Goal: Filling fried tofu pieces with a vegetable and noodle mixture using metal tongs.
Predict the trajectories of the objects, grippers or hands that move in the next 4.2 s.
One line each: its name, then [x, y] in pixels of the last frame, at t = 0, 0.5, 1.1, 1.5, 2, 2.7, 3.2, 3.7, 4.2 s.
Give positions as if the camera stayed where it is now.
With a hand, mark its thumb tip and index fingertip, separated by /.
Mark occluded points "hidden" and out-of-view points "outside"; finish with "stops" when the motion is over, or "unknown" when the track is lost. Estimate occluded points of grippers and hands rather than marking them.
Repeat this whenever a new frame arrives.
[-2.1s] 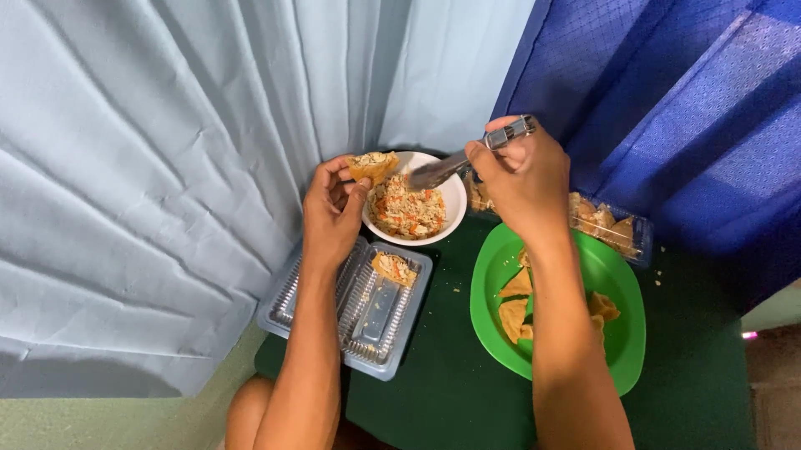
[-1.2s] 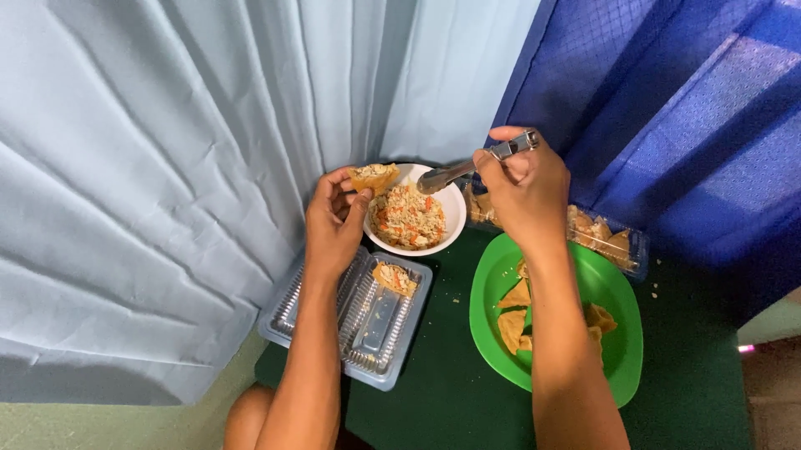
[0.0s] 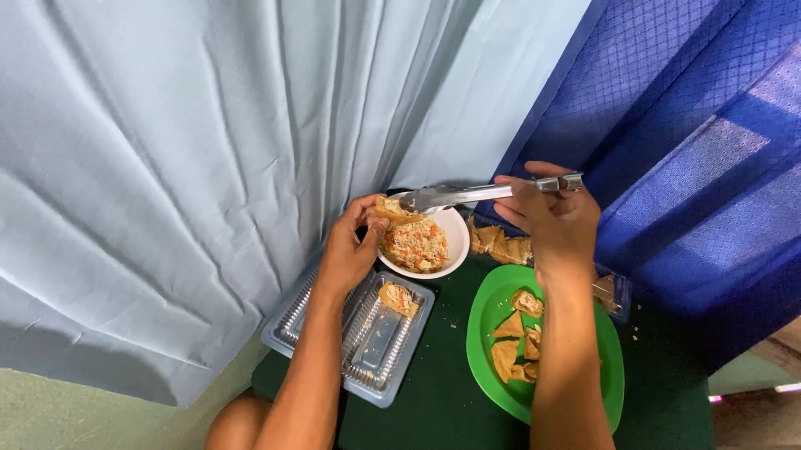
metal tongs: [489, 191] [490, 206] [529, 193] [505, 189] [477, 200] [526, 188] [507, 193] [487, 199] [489, 199]
right hand: [519, 185]/[531, 169] [497, 201]/[509, 191] [555, 186]/[563, 178] [531, 178]/[542, 172] [483, 197]/[495, 191] [557, 181]/[566, 173] [536, 184]/[546, 175] [520, 188]/[523, 186] [511, 186]/[515, 186]

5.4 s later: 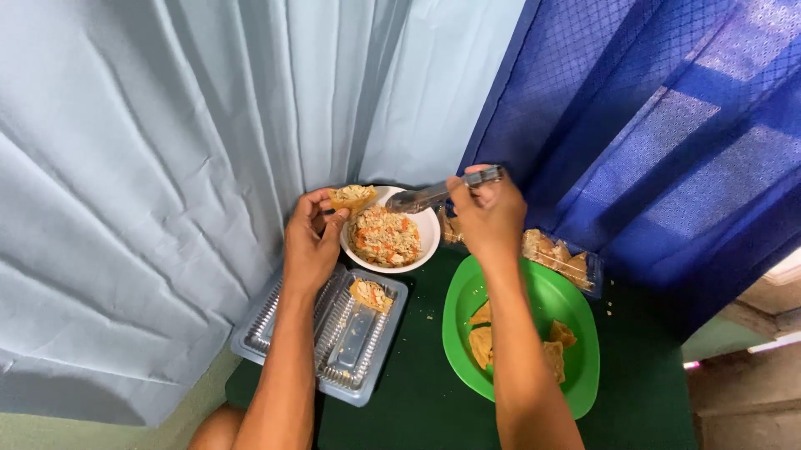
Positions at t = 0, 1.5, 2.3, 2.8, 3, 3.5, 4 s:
metal tongs: [444, 189] [444, 209] [424, 205] [451, 194] [441, 195] [448, 191] [436, 198]
right hand: [452, 181]/[465, 173] [436, 202]/[459, 195] [426, 200]/[436, 187] [453, 187]/[463, 178] [447, 189]/[458, 177] [453, 185]/[461, 174] [443, 188]/[452, 180]

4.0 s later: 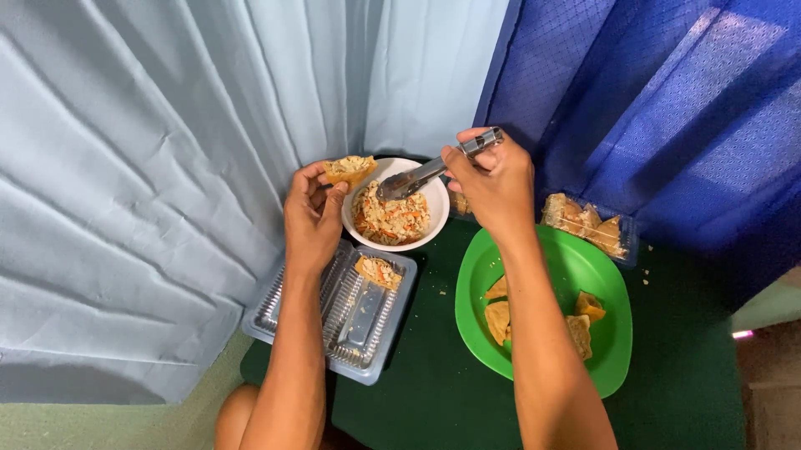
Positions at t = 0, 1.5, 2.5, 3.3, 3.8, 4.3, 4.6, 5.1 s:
metal tongs: [439, 164] [480, 140] [445, 163] [462, 141] [444, 157] [462, 155] [491, 150] [464, 162]
stuffed fried tofu piece: [349, 170] [359, 170] [351, 168] [369, 183] [367, 185] [366, 186] [357, 177] [362, 175]
left hand: [342, 184]/[331, 165] [350, 188]/[342, 169] [343, 185]/[333, 165] [357, 196]/[352, 169] [361, 196]/[354, 171] [365, 199]/[356, 171] [354, 191]/[345, 166] [358, 191]/[348, 168]
right hand: [446, 153]/[458, 143] [504, 125]/[516, 116] [452, 153]/[463, 147] [491, 127]/[504, 112] [476, 137]/[481, 141] [495, 133]/[500, 137] [523, 131]/[526, 134] [465, 148]/[481, 150]

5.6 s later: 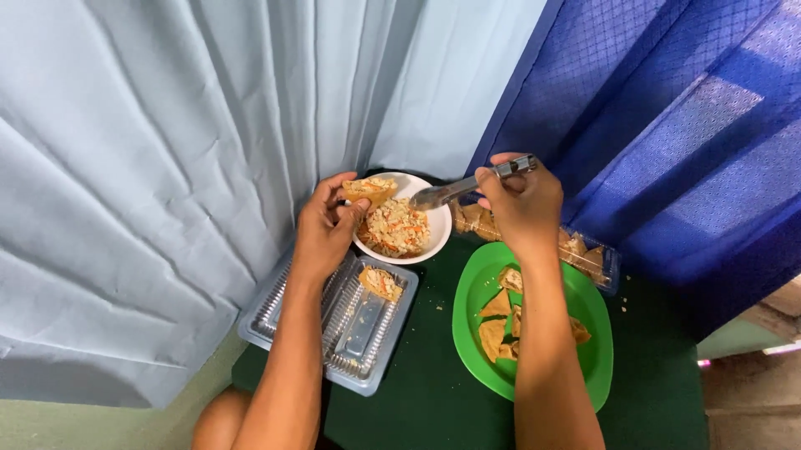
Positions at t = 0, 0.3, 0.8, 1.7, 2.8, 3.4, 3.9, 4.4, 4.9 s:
metal tongs: [473, 181] [467, 186] [500, 167] [464, 168] [486, 176] [450, 183] [439, 185] [445, 179] [463, 185]
right hand: [479, 172]/[494, 165] [472, 177]/[484, 169] [528, 154]/[538, 145] [504, 154]/[507, 152] [516, 163]/[523, 162] [453, 172]/[467, 160] [445, 178]/[452, 170] [458, 172]/[470, 164] [469, 177]/[482, 171]

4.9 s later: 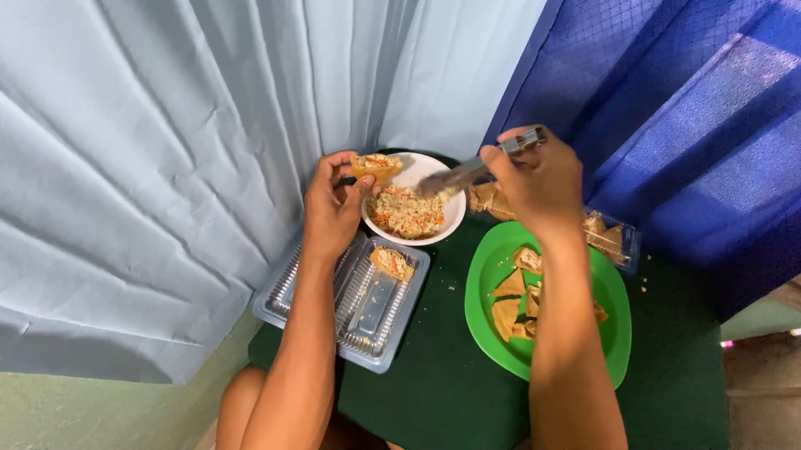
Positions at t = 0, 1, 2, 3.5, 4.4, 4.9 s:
metal tongs: [481, 162] [443, 173] [503, 163] [495, 135] [490, 155] [506, 135]
stuffed fried tofu piece: [376, 167] [374, 165] [382, 171] [394, 177] [380, 167] [388, 171]
left hand: [369, 177]/[355, 156] [367, 175]/[353, 155] [376, 182]/[364, 158] [387, 192]/[376, 162] [373, 180]/[358, 159] [379, 184]/[368, 160]
right hand: [487, 154]/[501, 147] [452, 167]/[462, 154] [505, 157]/[513, 144] [536, 125]/[538, 118] [493, 148]/[502, 140] [539, 121]/[548, 114]

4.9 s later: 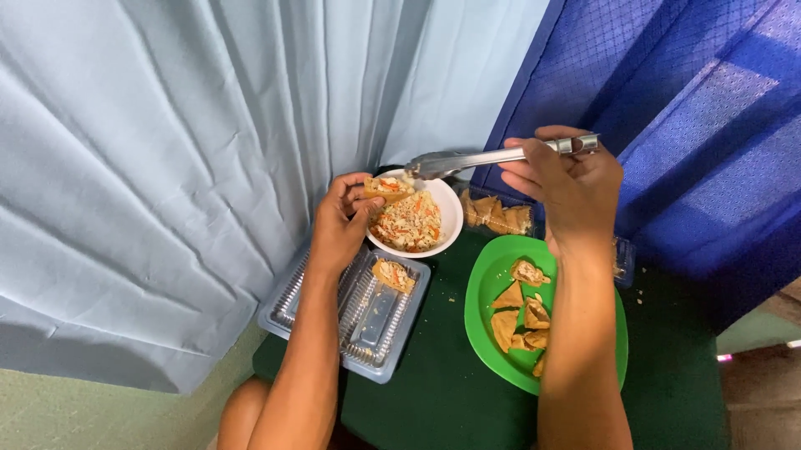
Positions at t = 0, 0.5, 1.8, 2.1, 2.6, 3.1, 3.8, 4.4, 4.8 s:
metal tongs: [501, 155] [485, 154] [469, 171] [505, 171] [469, 181] [491, 177] [484, 160] [470, 171] [476, 173]
right hand: [532, 142]/[540, 135] [527, 141]/[532, 137] [508, 157]/[508, 170] [529, 154]/[535, 153] [474, 169]/[488, 170] [506, 160]/[512, 155] [511, 147]/[519, 137] [506, 156]/[506, 163] [506, 156]/[513, 162]

